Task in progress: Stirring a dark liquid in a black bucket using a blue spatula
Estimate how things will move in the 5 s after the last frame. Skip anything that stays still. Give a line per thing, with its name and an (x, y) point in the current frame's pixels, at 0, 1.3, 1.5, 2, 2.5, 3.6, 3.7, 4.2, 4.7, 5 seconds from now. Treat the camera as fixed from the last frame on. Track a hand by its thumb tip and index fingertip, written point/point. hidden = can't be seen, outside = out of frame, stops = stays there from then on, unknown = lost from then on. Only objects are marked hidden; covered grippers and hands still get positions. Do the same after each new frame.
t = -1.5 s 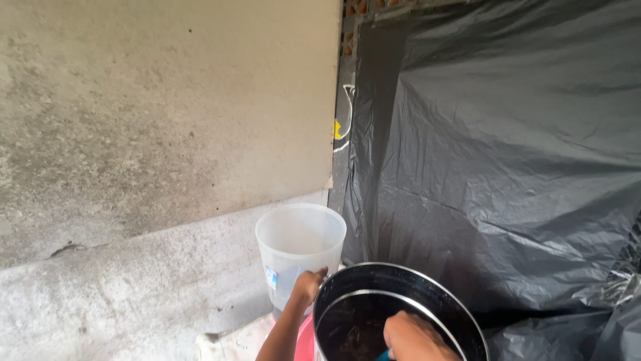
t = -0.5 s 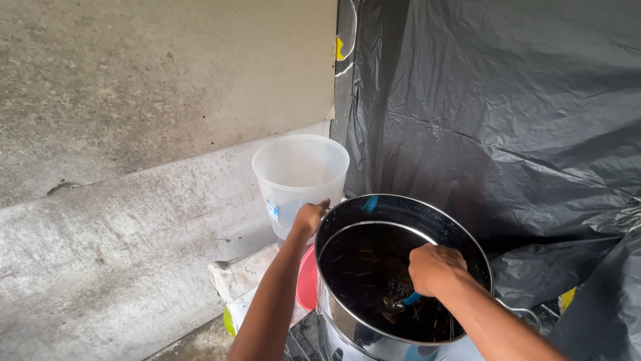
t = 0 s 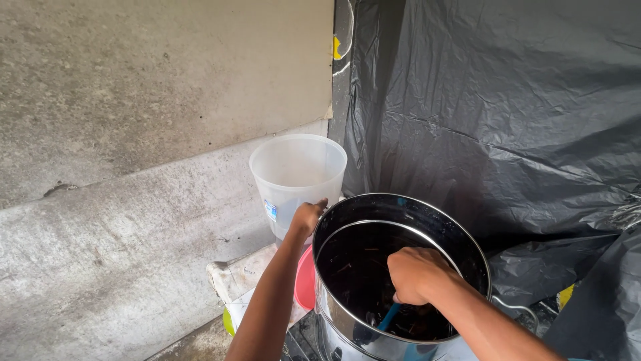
blue spatula: (391, 314) (406, 290) (408, 306) (381, 309) (377, 280) (409, 319) (402, 318) (377, 296) (398, 281) (418, 306)
right hand: (398, 299)/(406, 291) (426, 277)/(426, 279) (420, 291)/(425, 285) (394, 296)/(409, 294) (394, 275)/(412, 274) (416, 305)/(424, 288) (410, 305)/(416, 295) (396, 286)/(409, 285) (436, 269)/(425, 274) (438, 288)/(430, 285)

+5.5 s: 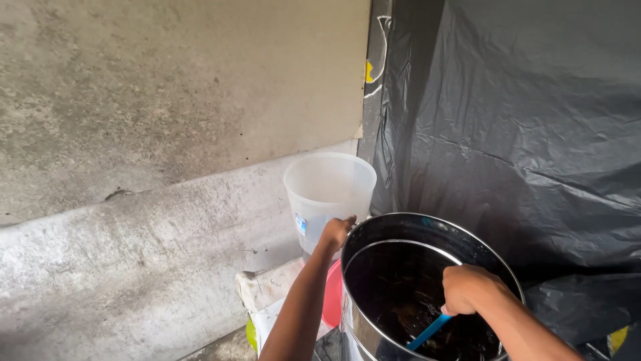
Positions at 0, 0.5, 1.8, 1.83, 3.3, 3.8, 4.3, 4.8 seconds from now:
blue spatula: (429, 331) (448, 334) (423, 296) (426, 298) (406, 294) (444, 319) (428, 342) (395, 315)
right hand: (443, 314)/(457, 302) (466, 313)/(460, 302) (452, 287)/(451, 287) (462, 284)/(455, 290) (439, 286)/(442, 293) (455, 286)/(452, 294) (434, 330)/(439, 316) (415, 306)/(423, 306)

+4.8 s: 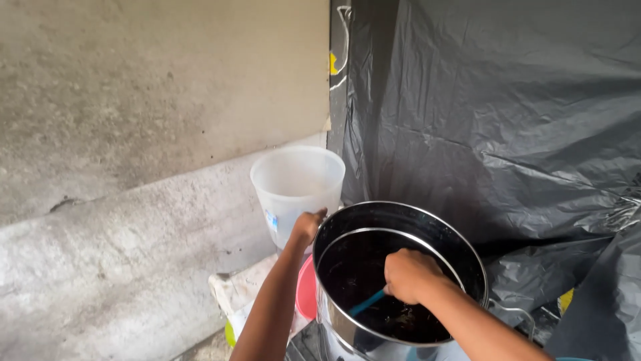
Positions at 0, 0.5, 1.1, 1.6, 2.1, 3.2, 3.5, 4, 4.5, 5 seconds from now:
blue spatula: (369, 302) (395, 285) (417, 318) (384, 318) (380, 287) (411, 320) (393, 319) (372, 292) (402, 287) (418, 318)
right hand: (387, 292)/(395, 290) (427, 262)/(417, 271) (423, 305)/(424, 285) (396, 300)/(392, 301) (403, 278)/(401, 282) (414, 291)/(411, 289) (400, 297)/(400, 298) (395, 278)/(392, 282) (422, 267)/(422, 275) (415, 288)/(416, 291)

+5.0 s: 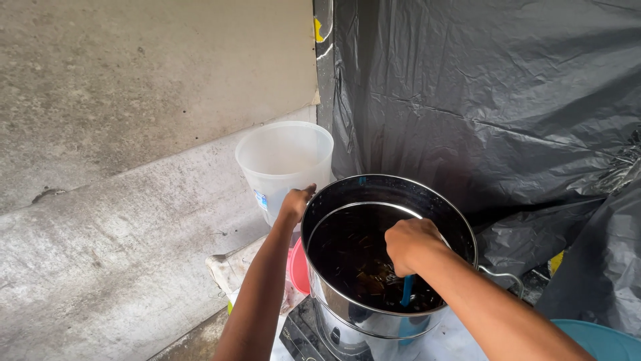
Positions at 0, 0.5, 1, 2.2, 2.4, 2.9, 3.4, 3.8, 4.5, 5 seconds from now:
blue spatula: (408, 289) (375, 291) (364, 271) (387, 290) (373, 279) (374, 253) (413, 270) (401, 297) (363, 263) (392, 249)
left hand: (317, 184)/(313, 199) (318, 184)/(314, 199) (318, 186)/(315, 200) (319, 187)/(317, 197) (318, 193)/(317, 197) (318, 185)/(314, 198) (317, 184)/(314, 199) (312, 196)/(315, 190) (312, 197)/(318, 190) (317, 183)/(315, 198)
right hand: (404, 259)/(406, 262) (383, 272)/(385, 273) (384, 252)/(385, 254) (393, 278)/(396, 273) (383, 263)/(384, 265) (397, 240)/(400, 241) (421, 244)/(425, 247) (405, 278)/(410, 265) (379, 247)/(387, 247) (414, 232)/(418, 236)

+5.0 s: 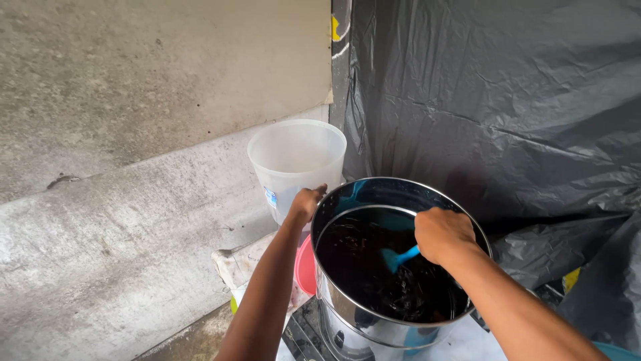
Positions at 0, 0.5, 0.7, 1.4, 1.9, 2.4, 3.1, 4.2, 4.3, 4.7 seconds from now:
blue spatula: (403, 257) (424, 285) (415, 293) (375, 271) (394, 259) (415, 278) (377, 294) (417, 277) (418, 283) (408, 293)
right hand: (426, 241)/(430, 245) (432, 262)/(433, 254) (423, 269)/(426, 262) (391, 256)/(390, 255) (412, 245)/(414, 249) (425, 254)/(425, 255) (382, 282)/(384, 277) (429, 252)/(428, 258) (429, 255)/(426, 260) (414, 269)/(422, 258)

